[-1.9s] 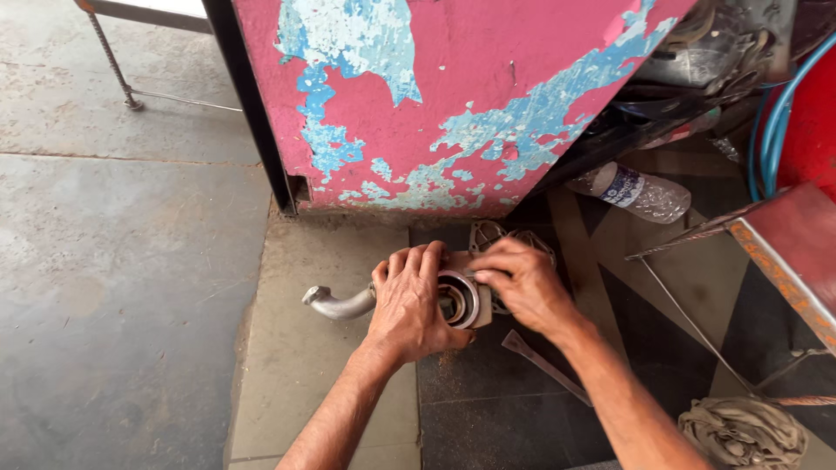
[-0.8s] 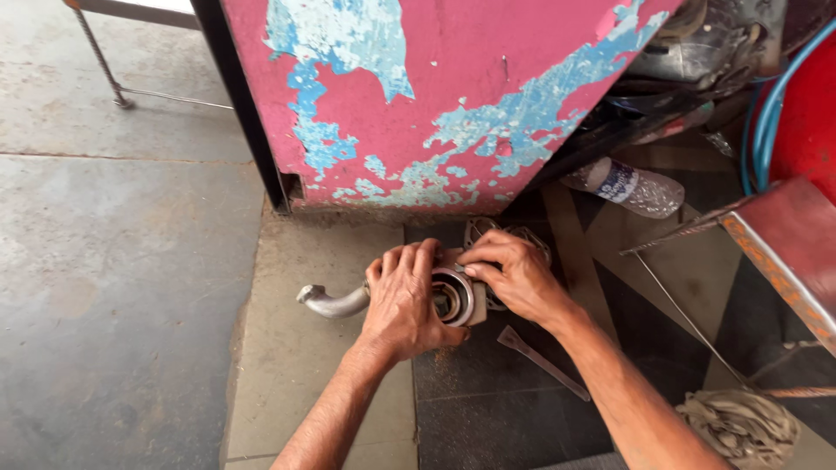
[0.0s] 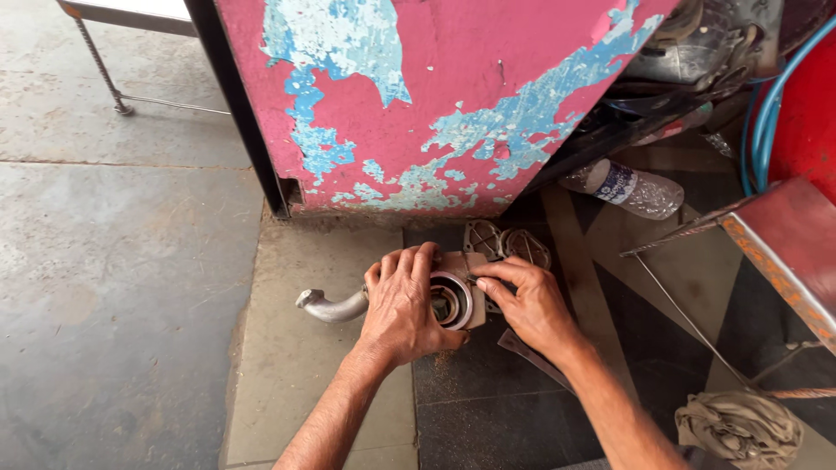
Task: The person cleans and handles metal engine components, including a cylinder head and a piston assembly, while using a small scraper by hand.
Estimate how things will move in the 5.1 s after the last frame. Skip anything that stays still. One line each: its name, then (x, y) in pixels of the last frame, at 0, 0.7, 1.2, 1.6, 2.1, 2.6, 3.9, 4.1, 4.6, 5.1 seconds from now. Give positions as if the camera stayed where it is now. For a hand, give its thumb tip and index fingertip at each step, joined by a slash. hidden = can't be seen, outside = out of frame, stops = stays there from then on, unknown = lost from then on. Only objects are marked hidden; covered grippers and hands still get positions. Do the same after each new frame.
right hand: (479, 283)/(473, 268) (488, 282)/(487, 268) (476, 290)/(475, 279) (479, 293)/(477, 283) (491, 293)/(488, 280) (478, 287)/(477, 272) (490, 281)/(486, 269) (487, 283)/(481, 271) (482, 286)/(476, 273) (478, 279)/(474, 268)

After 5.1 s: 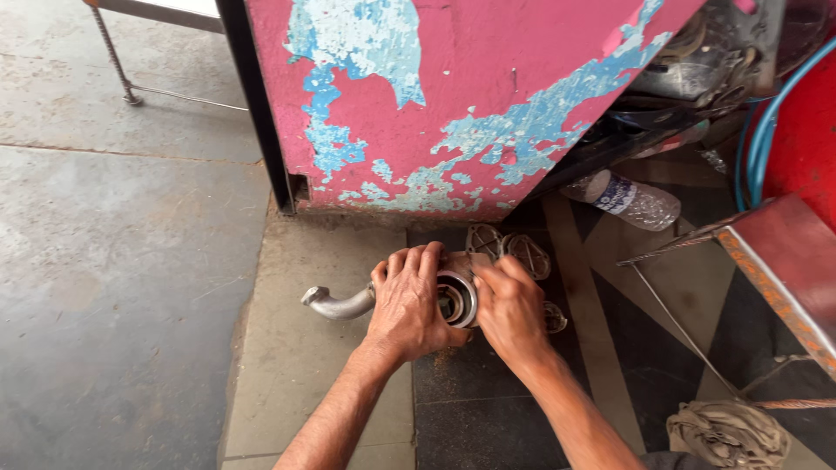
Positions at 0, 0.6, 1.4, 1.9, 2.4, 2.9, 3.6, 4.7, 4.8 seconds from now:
small scraper blade: (474, 275) (477, 278) (469, 265) (470, 271) (471, 271) (466, 265) (474, 271) (481, 298) (474, 287)
left hand: (460, 336)/(435, 242) (463, 331)/(435, 243) (460, 331)/(434, 241) (458, 339)/(435, 245) (459, 333)/(434, 240) (456, 332)/(433, 239) (470, 336)/(432, 235) (482, 341)/(404, 256) (478, 337)/(405, 252)
right hand: (480, 278)/(475, 267) (482, 280)/(477, 270) (474, 265)/(468, 255) (475, 275)/(470, 262) (477, 274)/(471, 264) (469, 266)/(463, 257) (478, 276)/(477, 266) (487, 303)/(487, 291) (481, 293)/(478, 283)

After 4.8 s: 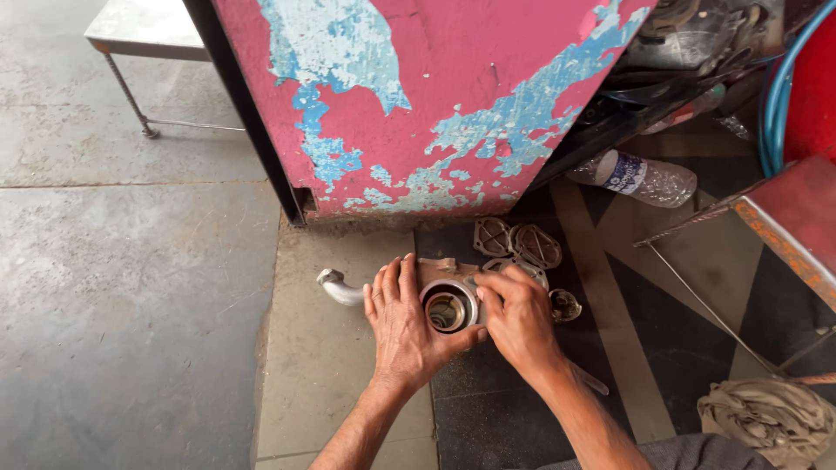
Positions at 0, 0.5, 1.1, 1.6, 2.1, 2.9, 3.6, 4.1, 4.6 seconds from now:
small scraper blade: (475, 283) (476, 280) (466, 279) (477, 284) (502, 292) (483, 291) stops
right hand: (483, 288)/(479, 279) (482, 286)/(476, 276) (473, 282)/(468, 274) (483, 289)/(475, 281) (505, 298)/(502, 288) (487, 292)/(486, 285) stops

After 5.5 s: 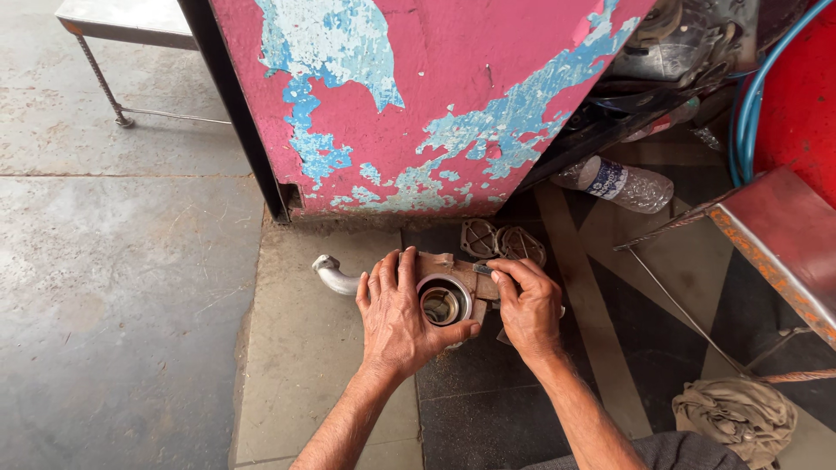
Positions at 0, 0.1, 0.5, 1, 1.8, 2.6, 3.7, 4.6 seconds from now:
small scraper blade: (485, 269) (474, 266) (476, 265) (476, 265) (473, 263) (469, 259) (477, 269) (512, 271)
right hand: (495, 274)/(490, 264) (488, 271)/(480, 263) (488, 266)/(483, 260) (488, 267)/(482, 258) (485, 264)/(480, 256) (481, 259)/(477, 252) (486, 275)/(481, 268) (520, 277)/(519, 275)

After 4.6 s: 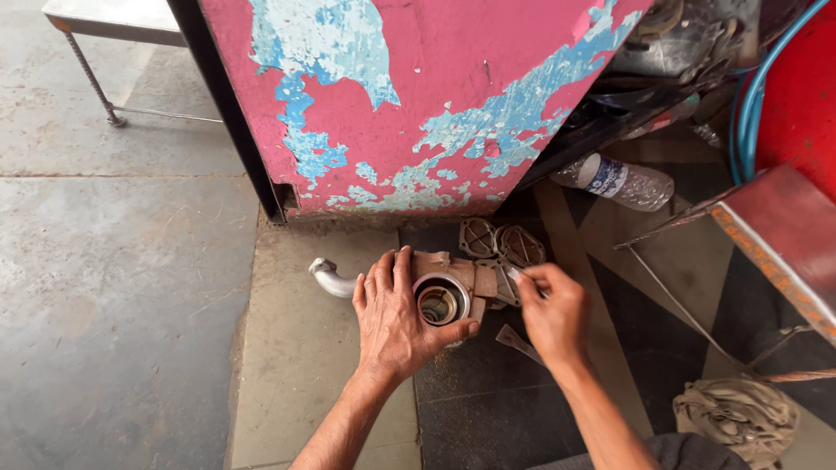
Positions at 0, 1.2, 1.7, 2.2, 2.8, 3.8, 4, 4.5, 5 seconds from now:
small scraper blade: (513, 273) (502, 285) (482, 272) (468, 269) (461, 270) (467, 270) (470, 268) (478, 268) (457, 266)
right hand: (521, 279)/(521, 277) (505, 295)/(497, 280) (491, 279)/(480, 266) (478, 275)/(465, 263) (470, 277)/(462, 265) (475, 278)/(466, 266) (478, 274)/(470, 262) (483, 273)/(472, 262) (466, 272)/(459, 262)

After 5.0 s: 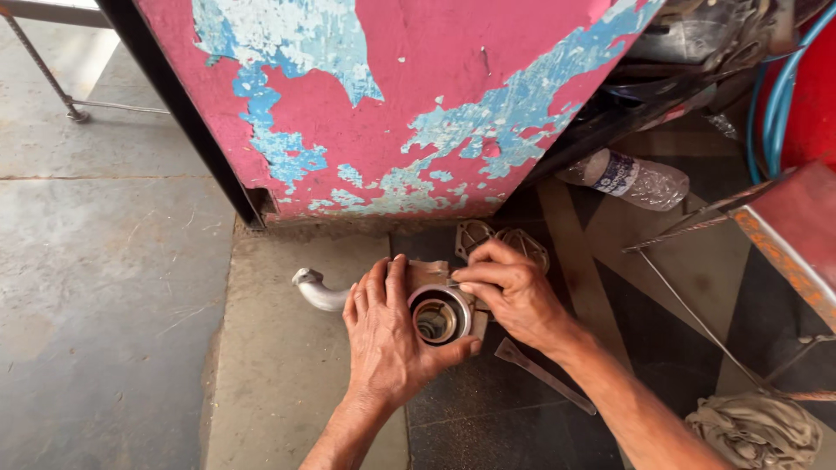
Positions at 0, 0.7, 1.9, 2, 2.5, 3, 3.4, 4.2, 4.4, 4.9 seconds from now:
small scraper blade: (456, 281) (467, 281) (480, 283) (469, 281) (468, 281) (463, 281) (455, 280) (524, 280) (509, 300) (521, 297)
right hand: (466, 288)/(458, 276) (476, 290)/(469, 276) (483, 289)/(477, 274) (477, 291)/(472, 278) (472, 288)/(466, 275) (466, 291)/(461, 276) (460, 287)/(456, 278) (530, 292)/(525, 280) (516, 311)/(511, 292) (517, 311)/(518, 290)

